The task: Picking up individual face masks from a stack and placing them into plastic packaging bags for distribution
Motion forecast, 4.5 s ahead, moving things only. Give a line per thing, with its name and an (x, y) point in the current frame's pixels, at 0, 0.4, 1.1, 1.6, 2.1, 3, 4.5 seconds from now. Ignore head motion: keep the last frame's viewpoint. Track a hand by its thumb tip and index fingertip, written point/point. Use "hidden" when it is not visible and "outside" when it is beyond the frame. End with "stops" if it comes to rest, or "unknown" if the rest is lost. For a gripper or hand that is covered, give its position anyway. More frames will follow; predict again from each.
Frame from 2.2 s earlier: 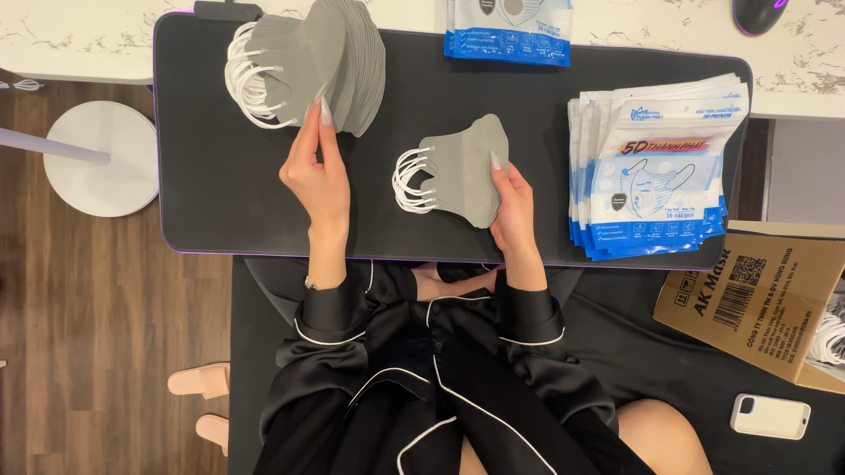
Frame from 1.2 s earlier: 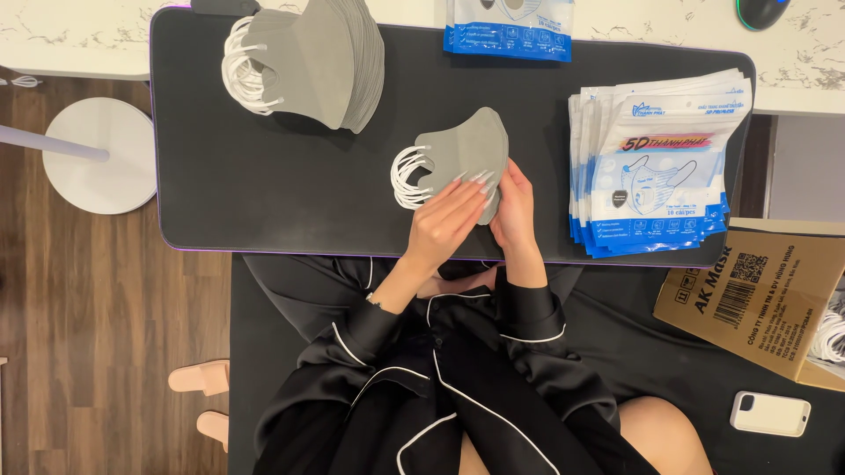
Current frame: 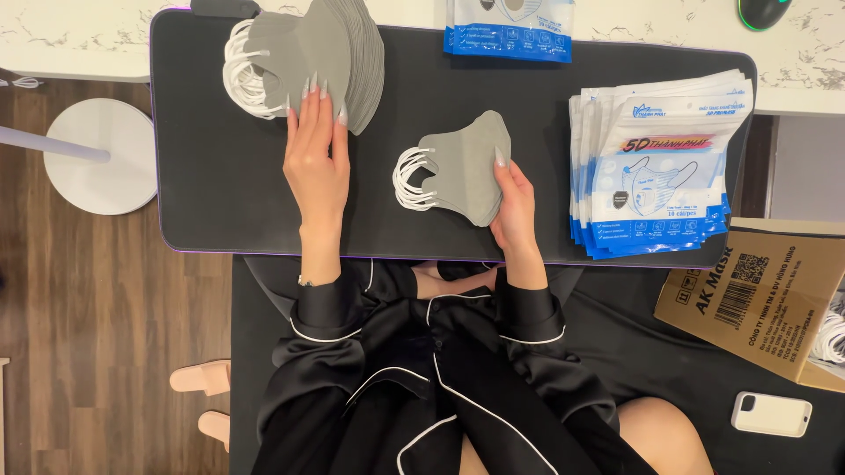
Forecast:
grey face mask: (306, 63) (306, 64) (431, 124) (466, 167) (464, 167) (463, 169) hidden
grey face mask: hidden hidden (312, 68) (312, 68) (312, 68) (304, 61) (466, 165)
left hand: (336, 120)/(327, 96) (334, 121)/(327, 105) (425, 175)/(437, 169) (472, 204)/(483, 193) (384, 139)/(344, 107) (331, 111)/(321, 101) (482, 213)/(496, 201)
right hand: (498, 159)/(483, 148) (498, 158)/(489, 148) (498, 159)/(487, 149) (523, 158)/(490, 150) (491, 158)/(485, 148) (490, 161)/(485, 150) (496, 163)/(484, 157)

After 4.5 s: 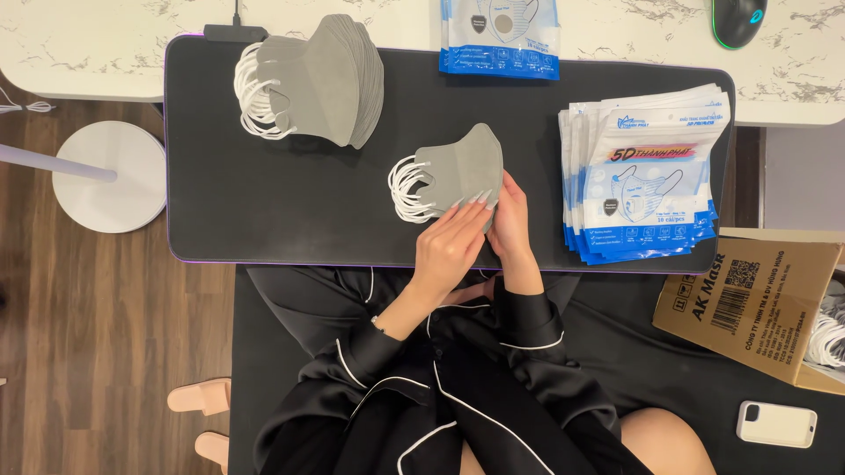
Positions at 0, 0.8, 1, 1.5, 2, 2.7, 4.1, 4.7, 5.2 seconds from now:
grey face mask: (317, 83) (317, 83) (317, 83) (316, 82) (366, 119) (460, 173) (460, 177) hidden hidden
grey face mask: hidden hidden hidden hidden (317, 78) (317, 78) (369, 116) (458, 171) (459, 172)
left hand: (477, 220)/(490, 208) (388, 146)/(362, 115) (342, 137)/(335, 113) (337, 131)/(332, 128) (375, 152)/(374, 150) (484, 213)/(487, 206) (396, 173)/(401, 168) (475, 219)/(485, 209) (480, 225)/(490, 214)

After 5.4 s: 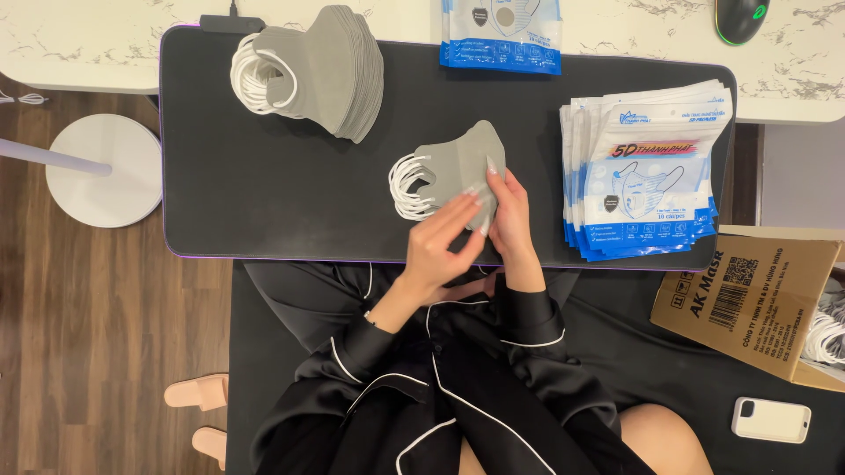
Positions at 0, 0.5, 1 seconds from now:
small stack of grey face masks: (461, 174) (468, 190) (473, 181)
grey face mask: (461, 173) (469, 190) (474, 180)
left hand: (485, 225)/(483, 205) (458, 194)/(445, 165) (457, 183)/(448, 158)
right hand: (488, 165)/(478, 162) (496, 178)/(487, 167) (495, 175)/(500, 160)

